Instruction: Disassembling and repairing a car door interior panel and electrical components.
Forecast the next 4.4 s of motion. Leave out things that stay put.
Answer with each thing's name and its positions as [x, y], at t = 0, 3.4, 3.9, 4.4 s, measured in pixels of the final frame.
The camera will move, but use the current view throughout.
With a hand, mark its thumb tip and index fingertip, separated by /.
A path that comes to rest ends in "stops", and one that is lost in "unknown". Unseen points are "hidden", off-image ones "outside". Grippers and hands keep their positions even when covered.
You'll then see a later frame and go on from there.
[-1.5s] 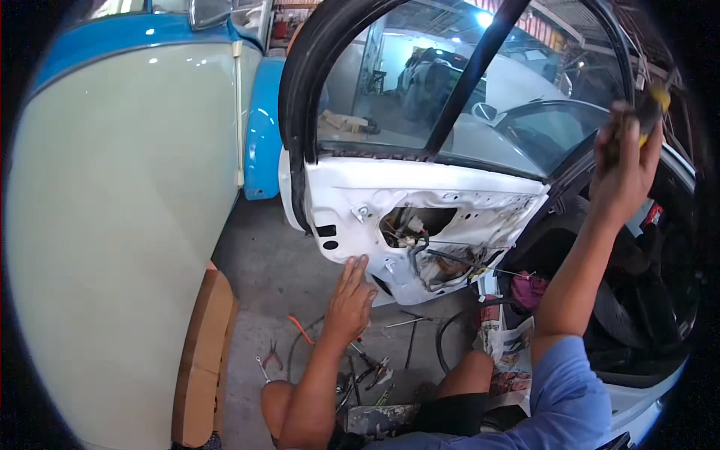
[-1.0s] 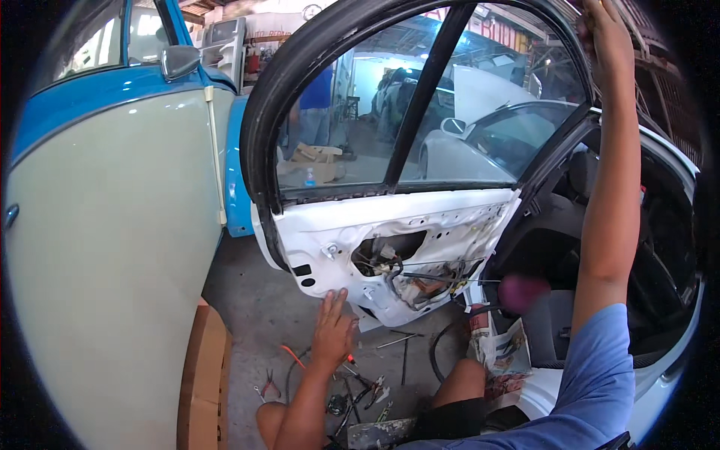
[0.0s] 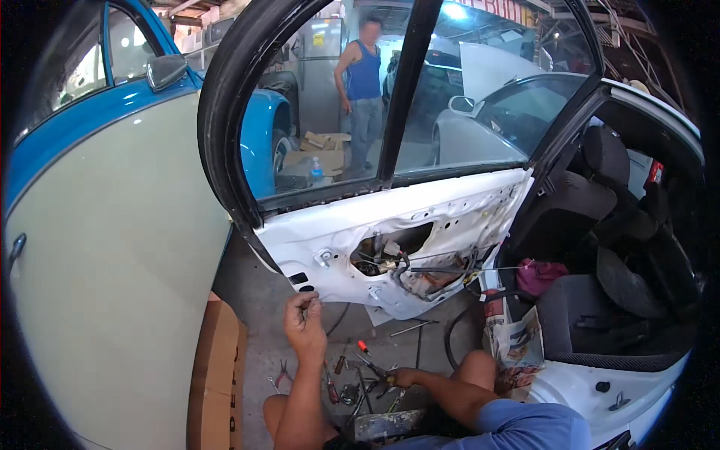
yellow and black screwdriver: [388, 379] [392, 397] stops
small metal bolt: [304, 306] [337, 305] [323, 314] hidden
left hand: [319, 303]/[315, 296] [337, 317]/[320, 306] [314, 322]/[307, 315] [301, 318]/[297, 313]

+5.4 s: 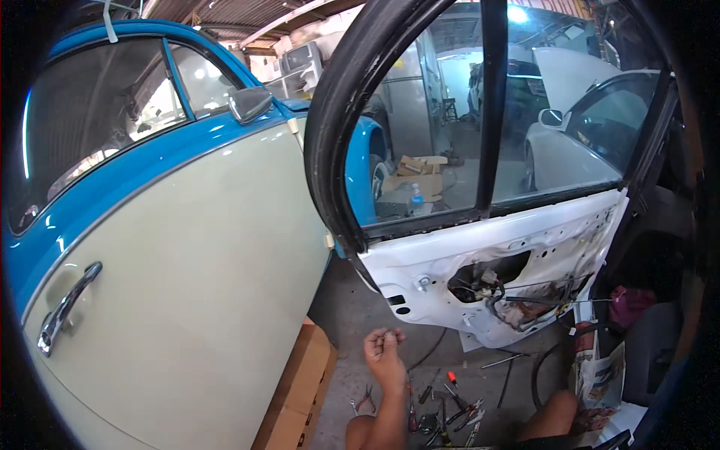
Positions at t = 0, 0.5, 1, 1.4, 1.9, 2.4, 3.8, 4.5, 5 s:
left hand: [388, 335]/[384, 330] [391, 332]/[387, 327] [398, 332]/[392, 325] [370, 329]/[370, 324] stops

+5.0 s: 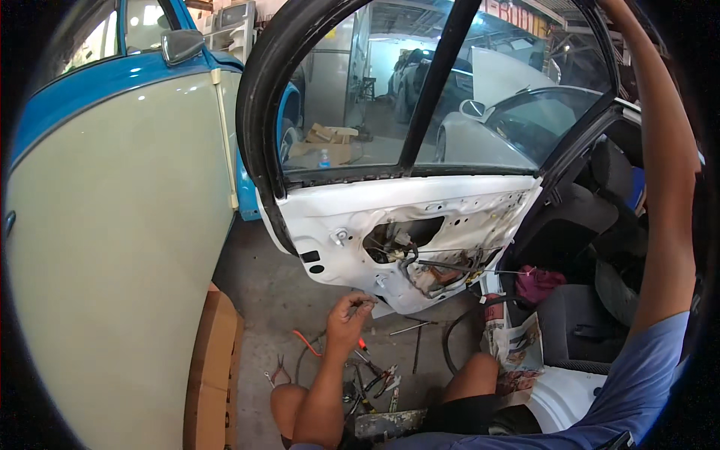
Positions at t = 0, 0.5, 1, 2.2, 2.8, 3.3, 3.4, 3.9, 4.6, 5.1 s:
left hand: [367, 308]/[368, 299] [353, 302]/[349, 294] [349, 295]/[347, 289] [349, 298]/[344, 291] [347, 298]/[345, 291] [350, 299]/[352, 291] [350, 299]/[352, 291] [351, 296]/[352, 287] [355, 296]/[358, 288] [359, 298]/[364, 289]

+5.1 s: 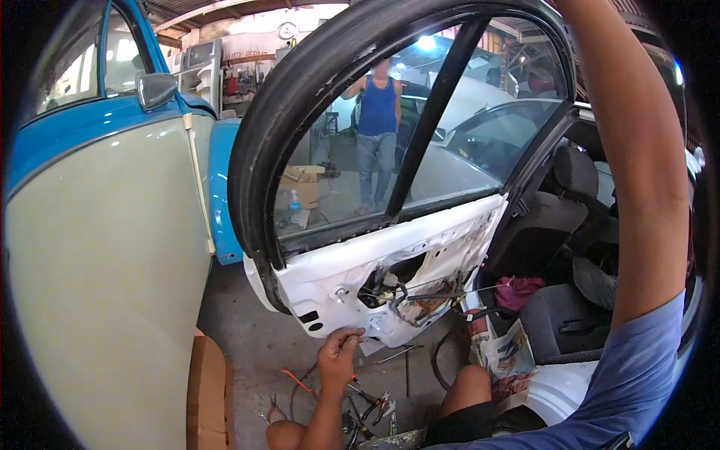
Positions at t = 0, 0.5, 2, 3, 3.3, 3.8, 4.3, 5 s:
metal T-handle socket wrench: hidden hidden hidden [373, 344] [373, 345] [368, 348] [351, 355] [346, 340]
small metal bolt: hidden hidden hidden [330, 333] [331, 332] [328, 332] [319, 329] [311, 306]
left hand: [355, 340]/[357, 331] [345, 341]/[345, 331] [335, 339]/[335, 330] [323, 337]/[327, 332] [324, 337]/[327, 332] [322, 337]/[326, 329] [318, 335]/[328, 320] [337, 338]/[336, 327]

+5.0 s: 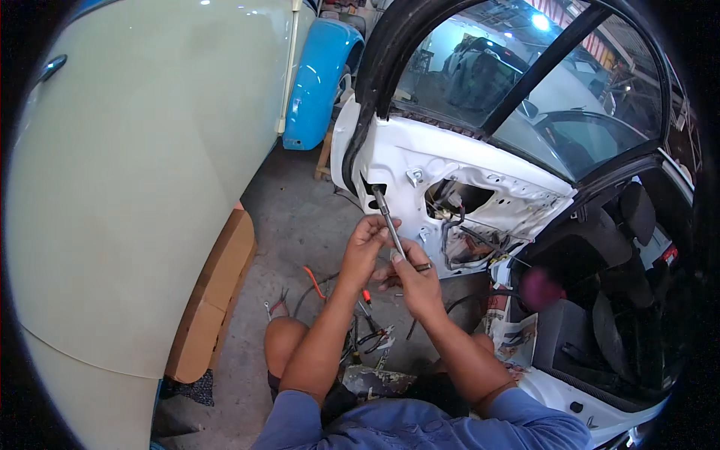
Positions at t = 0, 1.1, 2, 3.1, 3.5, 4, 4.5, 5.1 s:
metal T-handle socket wrench: [394, 234] [392, 217] [394, 215] [389, 198] [392, 199] [391, 189] [391, 194] [387, 195]
phone in black case: hidden [327, 412] [344, 208] [348, 222] [358, 217] [368, 203] [362, 189] [363, 189]
left hand: [383, 233]/[386, 222] [301, 438]/[297, 403] [357, 238]/[313, 213] [381, 236]/[325, 221] [383, 239]/[338, 219] [385, 233]/[345, 207] [379, 222]/[340, 194] [378, 220]/[337, 191]
right hand: [393, 256]/[386, 240] [397, 235]/[388, 211] [393, 229]/[387, 204] [390, 215]/[392, 190] [392, 212]/[395, 190] [391, 206]/[387, 185] [394, 218]/[385, 185] [392, 221]/[395, 191]

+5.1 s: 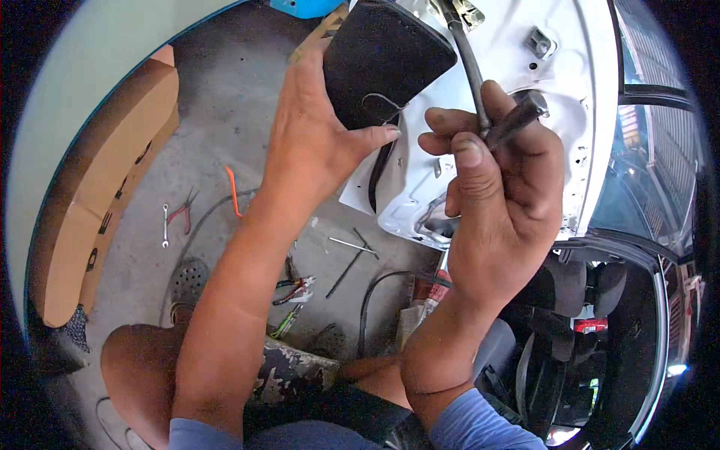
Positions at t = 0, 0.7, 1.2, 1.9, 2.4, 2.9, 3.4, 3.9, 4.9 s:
metal T-handle socket wrench: [474, 81] [464, 55] [463, 45] [464, 45] [461, 41] [461, 40] [461, 38] [457, 34] [447, 32]
right hand: [455, 139]/[487, 86] [447, 105]/[470, 70] [448, 97]/[469, 65] [450, 100]/[463, 65] [446, 100]/[459, 70] unknown

